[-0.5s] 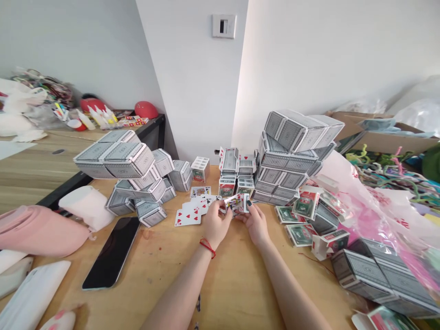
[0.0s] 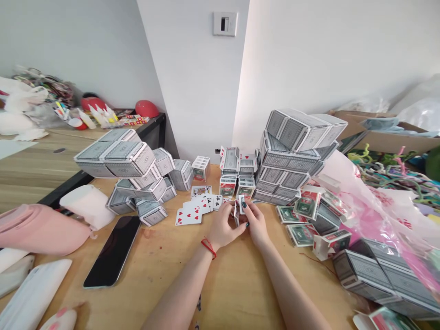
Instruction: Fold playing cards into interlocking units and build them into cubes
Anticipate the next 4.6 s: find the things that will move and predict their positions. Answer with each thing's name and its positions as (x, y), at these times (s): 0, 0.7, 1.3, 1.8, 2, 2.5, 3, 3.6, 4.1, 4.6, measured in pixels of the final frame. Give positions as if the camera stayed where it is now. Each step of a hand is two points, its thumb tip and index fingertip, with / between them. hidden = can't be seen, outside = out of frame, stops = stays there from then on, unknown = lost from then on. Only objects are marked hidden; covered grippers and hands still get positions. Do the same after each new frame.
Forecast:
left hand: (244, 224)/(241, 213) (230, 216)/(230, 203) (228, 215)/(227, 207) (229, 216)/(229, 203) (229, 217)/(229, 204) (230, 212)/(230, 204) (230, 220)/(234, 208) (235, 218)/(235, 207) (232, 212)/(227, 198) (233, 209)/(235, 201)
right hand: (245, 207)/(242, 201) (244, 207)/(239, 203) (234, 214)/(232, 207) (236, 211)/(232, 207) (236, 211)/(232, 207) (233, 216)/(231, 207) (234, 215)/(237, 209) (232, 218)/(233, 210) (242, 210)/(250, 200) (236, 217)/(244, 197)

